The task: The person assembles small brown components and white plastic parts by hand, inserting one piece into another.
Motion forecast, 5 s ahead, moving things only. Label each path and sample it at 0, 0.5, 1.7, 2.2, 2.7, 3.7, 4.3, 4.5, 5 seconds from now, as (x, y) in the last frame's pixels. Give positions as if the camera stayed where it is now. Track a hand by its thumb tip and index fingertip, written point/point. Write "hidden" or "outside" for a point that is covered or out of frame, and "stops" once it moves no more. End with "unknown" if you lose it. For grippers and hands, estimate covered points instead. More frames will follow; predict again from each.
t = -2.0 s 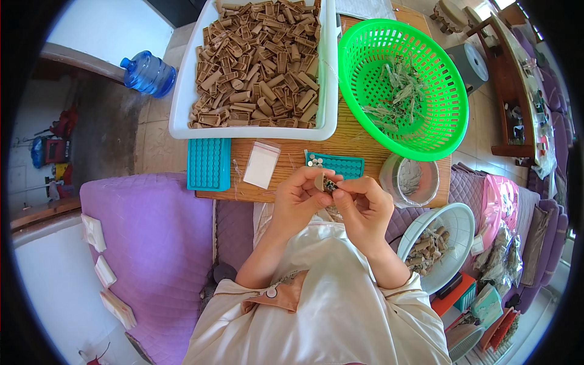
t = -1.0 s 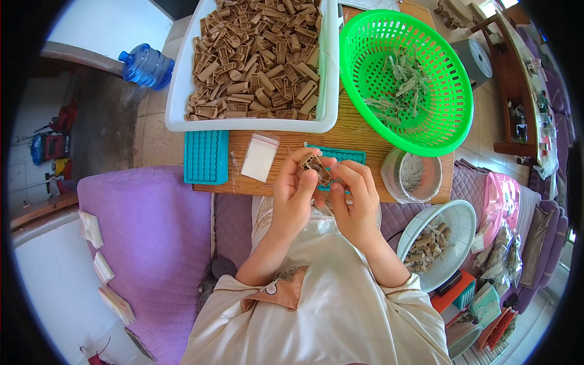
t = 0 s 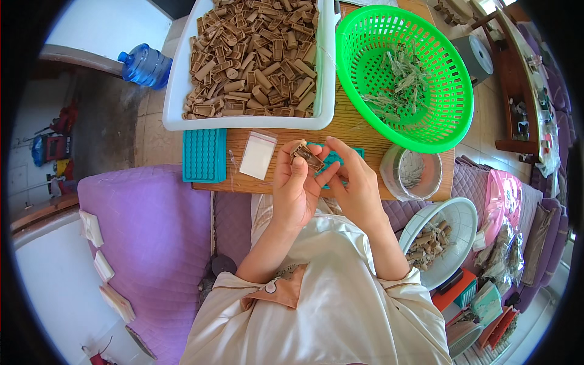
brown plastic half shell: (308, 157) (309, 163) (285, 170) (297, 175) (298, 177) (301, 173) (258, 175) (268, 175) (270, 175)
small circuit board with wire bundle: (307, 155) (307, 161) (285, 163) (291, 166) (297, 169) (300, 170) (257, 167) (268, 169) (269, 169)
left hand: (296, 159)/(304, 143) (306, 166)/(310, 149) (283, 165)/(289, 150) (298, 168)/(302, 155) (297, 169)/(303, 158) (300, 175)/(304, 158) (257, 167)/(263, 158) (266, 168)/(273, 159) (268, 168)/(275, 160)
right hand: (335, 175)/(331, 142) (332, 179)/(329, 142) (325, 156)/(315, 145) (309, 172)/(305, 164) (311, 175)/(307, 167) (310, 169)/(313, 160) (307, 155)/(306, 143) (300, 154)/(300, 148) (298, 150)/(295, 148)

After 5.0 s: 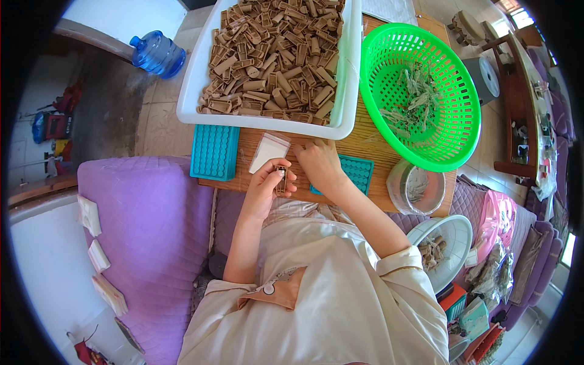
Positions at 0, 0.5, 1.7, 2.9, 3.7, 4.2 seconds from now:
brown plastic half shell: (281, 178) (297, 189) (320, 201) (324, 195) (286, 190) (301, 199)
small circuit board with wire bundle: (281, 172) (298, 182) (321, 199) (325, 193) hidden hidden
left hand: (280, 171)/(287, 164) (300, 183)/(305, 171) (321, 204)/(324, 193) (325, 199)/(328, 187) (289, 191)/(296, 184) (305, 198)/(313, 194)
right hand: (310, 156)/(306, 154) (316, 177)/(316, 169) (332, 202)/(326, 190) (335, 195)/(335, 181) (262, 82)/(257, 72) (284, 77)/(270, 66)

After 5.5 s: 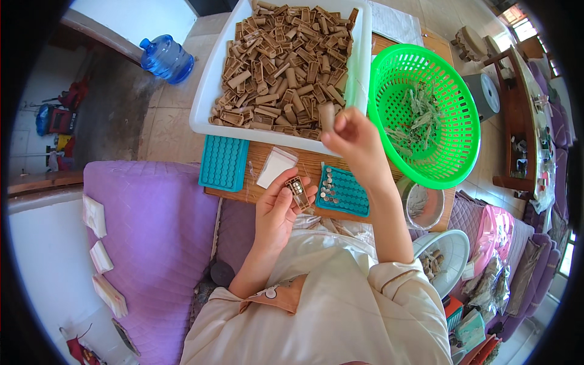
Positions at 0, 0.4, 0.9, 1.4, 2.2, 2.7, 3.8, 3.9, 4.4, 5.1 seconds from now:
brown plastic half shell: (298, 193) (313, 188) (323, 192) (328, 200) (325, 199) (318, 198) (340, 223) (340, 224) (342, 215) (341, 213)
brown plastic half shell: (327, 117) (337, 187) (333, 193) (333, 201) (328, 197) (321, 197) (343, 223) (343, 224) (344, 216) (343, 213)
small circuit board with wire bundle: (296, 187) (317, 191) hidden hidden hidden hidden hidden hidden hidden hidden
left hand: (285, 189)/(293, 169) (314, 196)/(311, 168) (330, 203)/(327, 178) (335, 211)/(338, 192) (311, 190)/(324, 177) (307, 185)/(323, 177) (340, 205)/(354, 204) (343, 205)/(354, 204) (341, 201)/(352, 208) (339, 199)/(350, 206)
right hand: (323, 138)/(334, 132) (338, 200)/(342, 182) (326, 206)/(332, 191) (320, 216)/(322, 211) (411, 199)/(415, 194) (420, 200)/(421, 197) (357, 220)/(356, 213) (356, 220)/(356, 214) (357, 213)/(359, 208) (355, 209)/(355, 206)

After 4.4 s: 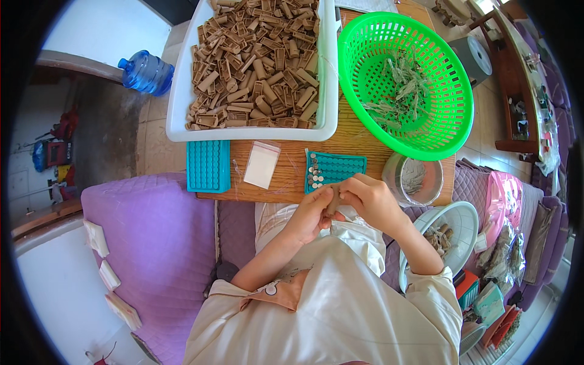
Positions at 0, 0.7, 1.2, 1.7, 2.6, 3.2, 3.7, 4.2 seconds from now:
brown plastic half shell: (330, 202) (330, 199) (444, 214) hidden hidden hidden hidden hidden
brown plastic half shell: (333, 202) (333, 199) (445, 214) hidden hidden hidden hidden hidden
brown plastic half shell: hidden hidden hidden hidden (217, 117) (239, 155) (256, 195) (247, 205)
small circuit board with wire bundle: hidden hidden hidden hidden (418, 63) (435, 100) (276, 171) (264, 199)
left hand: (327, 186)/(342, 192) (327, 185)/(340, 190) (327, 158)/(337, 146) (258, 89)/(264, 85) (218, 123)/(223, 112) (261, 161)/(262, 142) (274, 207)/(282, 165) (270, 208)/(272, 188)
right hand: (346, 197)/(346, 192) (345, 193)/(344, 190) (447, 218)/(446, 211) (459, 182)/(461, 179) (416, 54)/(418, 58) (444, 98)/(436, 93) (348, 183)/(336, 184) (343, 199)/(357, 188)

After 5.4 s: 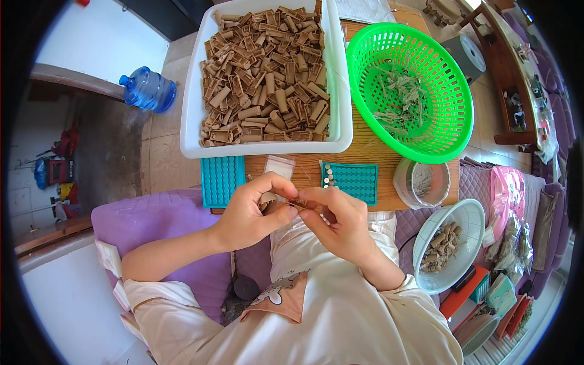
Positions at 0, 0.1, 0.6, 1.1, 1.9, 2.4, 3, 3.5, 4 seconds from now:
brown plastic half shell: (270, 207) (272, 207) (276, 209) (279, 205) (283, 198) (284, 197) (275, 193) (271, 185) (277, 191)
small circuit board with wire bundle: (297, 203) (299, 205) (301, 211) (309, 200) (301, 208) (290, 204) (275, 189) (270, 180) (276, 187)
left hand: (293, 214)/(291, 198) (295, 217)/(296, 199) (294, 225)/(296, 206) (270, 186)/(275, 178) (291, 214)/(292, 186) (291, 216)/(291, 185) (270, 192)/(282, 169) (260, 180)/(274, 159) (275, 193)/(290, 169)
right hand: (304, 212)/(307, 194) (306, 214)/(309, 198) (307, 218)/(308, 205) (312, 213)/(316, 197) (302, 218)/(308, 207) (293, 217)/(297, 209) (290, 209)/(300, 206) (284, 205)/(294, 199) (294, 206)/(308, 163)

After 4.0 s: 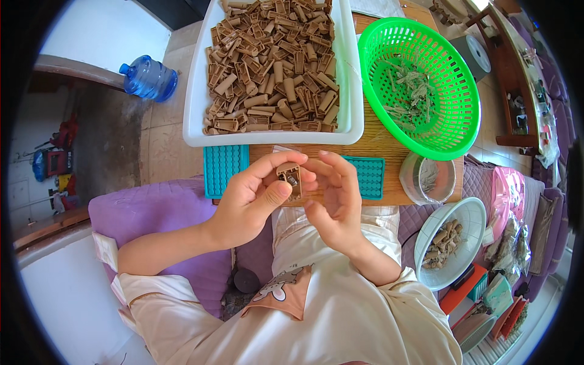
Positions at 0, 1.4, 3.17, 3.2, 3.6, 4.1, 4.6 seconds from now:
brown plastic half shell: (289, 181) (304, 199) (297, 204) (297, 204) (298, 204) (305, 201) (295, 195)
small circuit board with wire bundle: (289, 177) (305, 193) (300, 196) (300, 196) (301, 197) (305, 199) (296, 192)
silver button cell: hidden hidden hidden hidden hidden (314, 202) (298, 193)
left hand: (289, 183)/(303, 159) (305, 198)/(314, 179) (300, 201)/(312, 195) (300, 201)/(312, 195) (301, 201)/(312, 195) (304, 207)/(316, 192) (296, 199)/(308, 191)
right hand: (305, 197)/(321, 153) (351, 187)/(350, 172) (346, 174)/(346, 163) (347, 174)/(346, 163) (345, 175)/(343, 166) (316, 205)/(325, 199) (319, 200)/(323, 188)

